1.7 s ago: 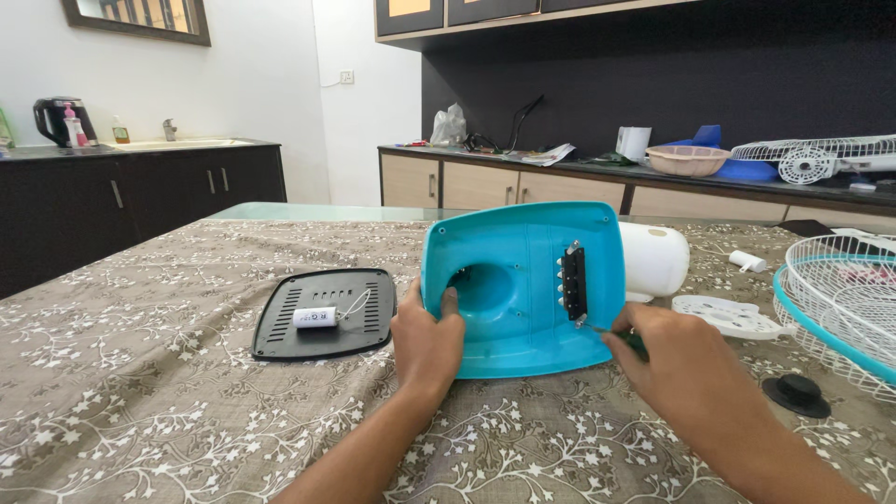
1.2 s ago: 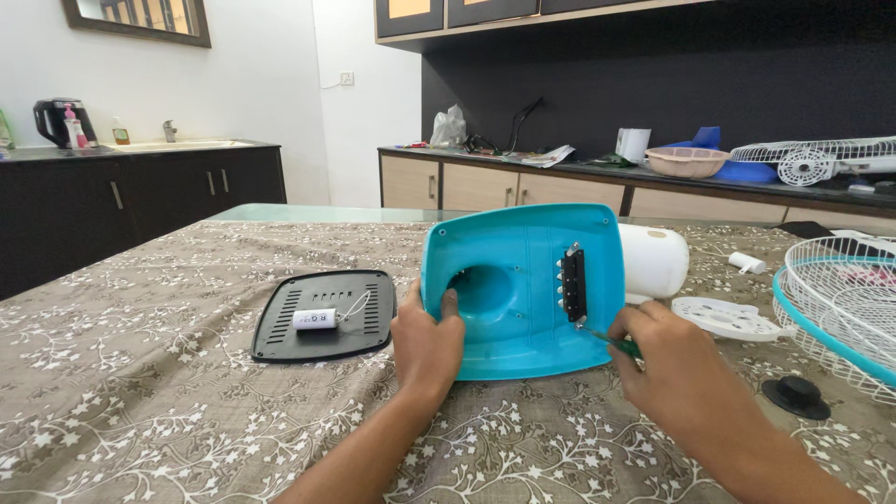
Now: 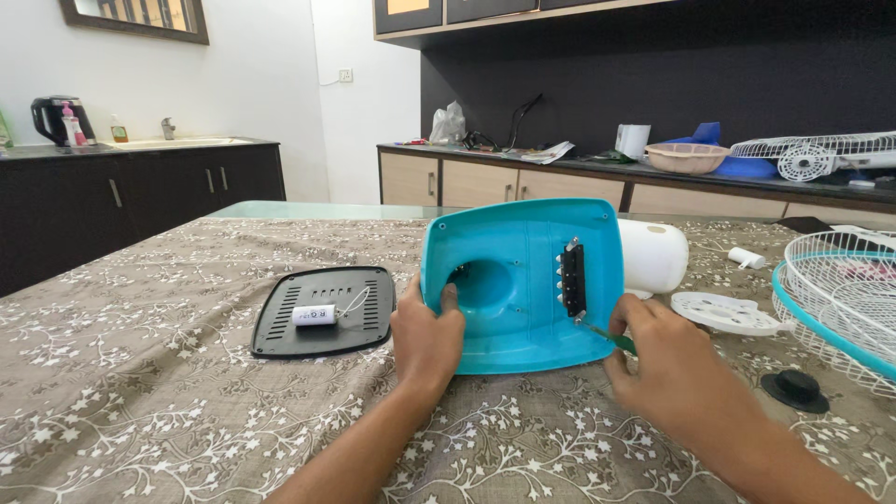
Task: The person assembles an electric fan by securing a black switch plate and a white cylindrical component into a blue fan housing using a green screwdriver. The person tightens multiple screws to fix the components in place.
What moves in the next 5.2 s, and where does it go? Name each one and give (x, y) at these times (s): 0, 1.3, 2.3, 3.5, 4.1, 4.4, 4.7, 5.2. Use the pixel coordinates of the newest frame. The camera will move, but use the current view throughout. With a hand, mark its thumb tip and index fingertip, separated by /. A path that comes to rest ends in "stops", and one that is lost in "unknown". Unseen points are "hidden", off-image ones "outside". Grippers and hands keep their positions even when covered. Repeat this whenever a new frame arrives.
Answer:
right hand: (603, 349)/(615, 326) (602, 354)/(610, 330) (604, 349)/(614, 330) (589, 329)/(600, 324) (596, 322)/(613, 327) (600, 333)/(610, 330) (609, 341)/(620, 321) (608, 339)/(613, 320)

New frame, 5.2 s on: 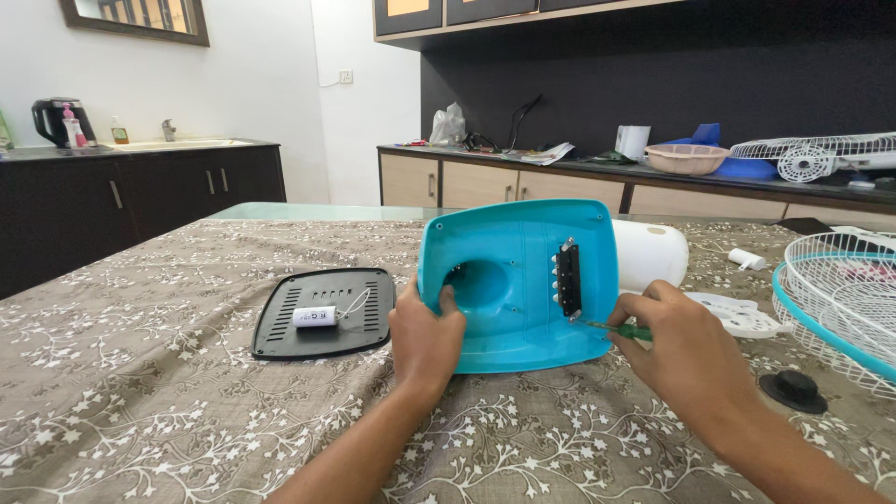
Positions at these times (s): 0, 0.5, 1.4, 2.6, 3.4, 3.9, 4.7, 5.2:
green screwdriver: (622, 330) (605, 333) (603, 334) (579, 270) (598, 274) (577, 300) stops
white cylindrical capacitor with wires: (315, 316) (315, 316) (315, 316) (315, 316) (315, 316) (324, 312) (335, 306) (336, 300)
left hand: (449, 288)/(439, 278) (452, 292)/(445, 282) (449, 288)/(441, 279) (452, 292)/(443, 283) (427, 259)/(426, 285) (350, 315)/(337, 297) (352, 319)/(343, 303) (352, 312)/(340, 284)
right hand: (606, 341)/(611, 321) (591, 345)/(603, 327) (600, 335)/(613, 327) (552, 290)/(575, 281) (558, 279)/(578, 275) (544, 299)/(564, 316) stops

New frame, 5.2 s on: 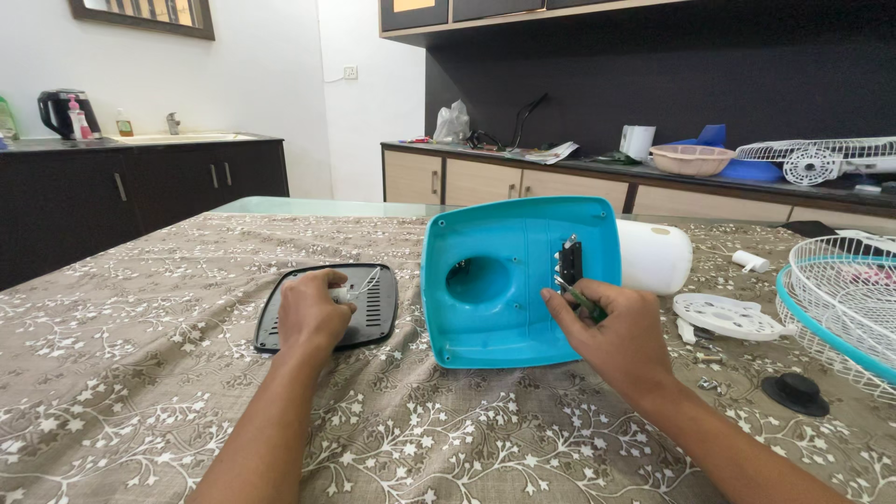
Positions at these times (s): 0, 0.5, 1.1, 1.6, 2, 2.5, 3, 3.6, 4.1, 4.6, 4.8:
green screwdriver: (582, 300) (582, 299) (583, 299) (583, 300) (583, 302) (583, 304) (561, 326) (572, 325) (576, 323) (583, 315) (583, 316)
white cylindrical capacitor with wires: (337, 295) (287, 276) (321, 295) (312, 291) (324, 295) (330, 278) (405, 241) (493, 296) (486, 291) (486, 292) (478, 282)
left hand: (354, 308)/(341, 280) (316, 290)/(284, 279) (328, 306)/(320, 300) (317, 301)/(314, 297) (334, 306)/(323, 303) (347, 276)/(333, 274) (444, 237)/(448, 249) (541, 304)/(529, 314) (528, 288)/(513, 311) (520, 285)/(503, 294) (498, 276)/(490, 255)
right hand: (548, 299)/(565, 316) (548, 298)/(565, 313) (548, 299)/(565, 314) (547, 299)/(565, 314) (545, 300)/(563, 315) (545, 302)/(562, 313) (516, 318)/(518, 300) (530, 318)/(540, 282) (531, 311)/(538, 291) (540, 303)/(542, 289) (542, 305)/(541, 291)

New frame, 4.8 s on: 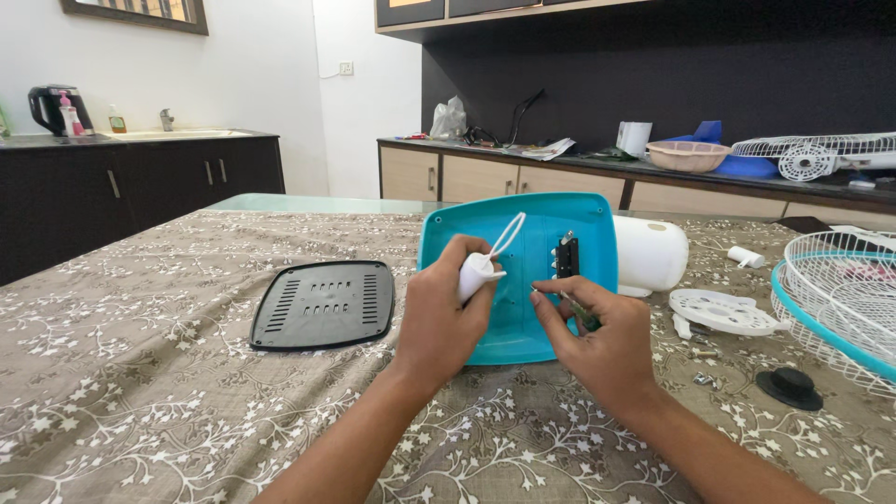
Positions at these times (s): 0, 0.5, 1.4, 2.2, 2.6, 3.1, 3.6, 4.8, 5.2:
green screwdriver: (580, 311) (585, 304) (580, 310) (577, 311) (575, 312) (573, 310) (565, 304) (560, 265) (559, 264)
white cylindrical capacitor with wires: (475, 276) (463, 259) (457, 242) (465, 242) (477, 231) (488, 237) (497, 253) stops
small metal screw: (533, 287) (540, 284) (536, 293) (532, 293) (531, 293) (530, 293) (526, 291) (510, 256) (509, 254)
left hand: (495, 271)/(487, 250) (482, 248)/(462, 235) (480, 245)/(460, 218) (483, 251)/(463, 223) (491, 239)/(475, 214) (502, 242)/(483, 230) (512, 256)/(484, 244) (501, 258)/(485, 232) (501, 257)/(492, 244)
right hand: (539, 300)/(538, 286) (545, 296)/(545, 285) (541, 304)/(543, 296) (536, 306)/(538, 296) (534, 305)/(536, 298) (533, 303)/(535, 296) (529, 302)/(531, 292) (518, 263)/(515, 264) (518, 262)/(512, 263)

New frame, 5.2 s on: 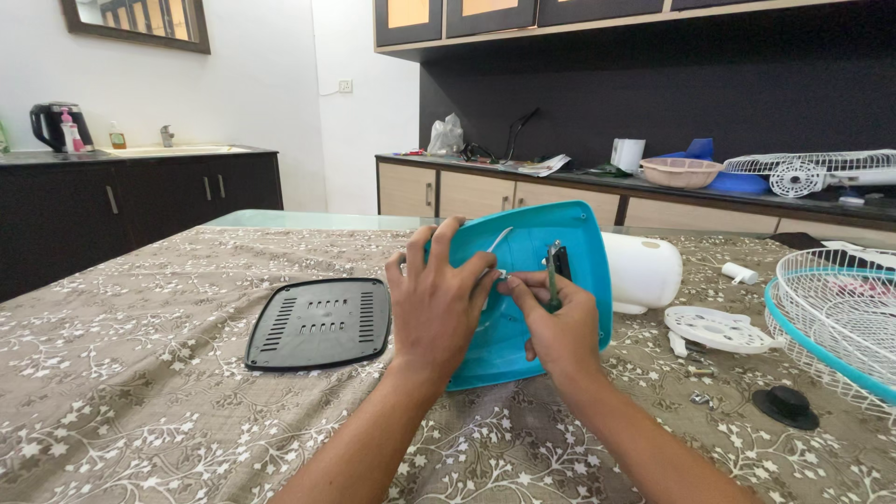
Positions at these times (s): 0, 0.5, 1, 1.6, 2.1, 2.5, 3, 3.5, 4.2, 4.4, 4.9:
green screwdriver: (552, 284) (548, 281) (550, 282) (551, 279) (551, 273) (554, 275) (553, 274) (551, 275) (551, 264) (545, 265) (556, 274)
white cylindrical capacitor with wires: (489, 279) (491, 295) (492, 292) (499, 294) (486, 290) (489, 278) (490, 265) stops
left hand: (494, 278)/(485, 265) (498, 281)/(487, 269) (505, 310)/(489, 271) (499, 322)/(484, 261) (478, 315)/(495, 264) (467, 302)/(497, 257) (467, 292)/(481, 252) (483, 277)/(479, 250) stops
right hand: (511, 282)/(506, 283) (507, 280)/(507, 283) (510, 279)/(512, 276) (511, 277)/(514, 273) (511, 278)/(514, 283) (513, 276)/(514, 275) (509, 275)/(507, 277) (509, 274)/(507, 278) (551, 277)/(549, 248) (545, 278)/(548, 253) (538, 275)/(539, 265)

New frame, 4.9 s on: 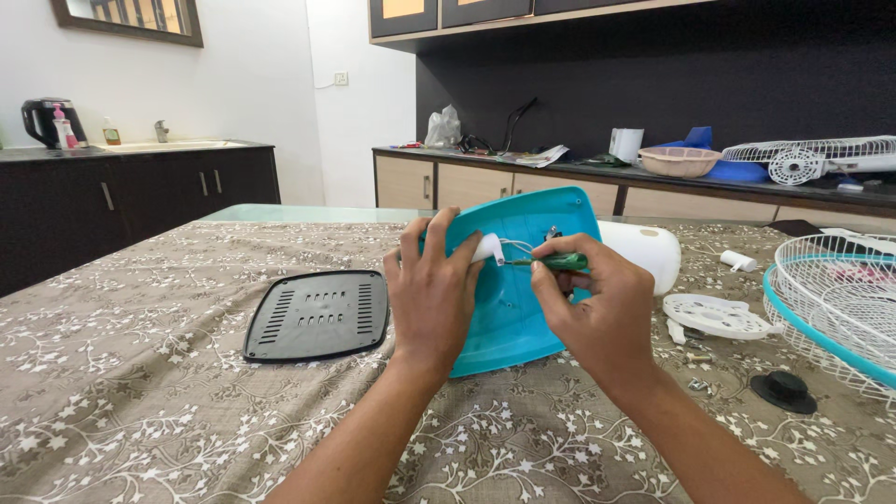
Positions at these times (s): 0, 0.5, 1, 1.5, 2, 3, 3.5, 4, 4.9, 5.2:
green screwdriver: (553, 262) (545, 263) (543, 257) (544, 266) (530, 268) (528, 275) (511, 264) (530, 269) (531, 267) (520, 264)
right hand: (536, 263)/(536, 253) (530, 269)/(531, 256) (524, 262)/(529, 249) (519, 261)/(544, 267) (524, 265)/(536, 268) (520, 281)/(538, 268) (511, 253)/(538, 274) (526, 281)/(527, 263) (533, 278)/(538, 258) (516, 272)/(529, 263)

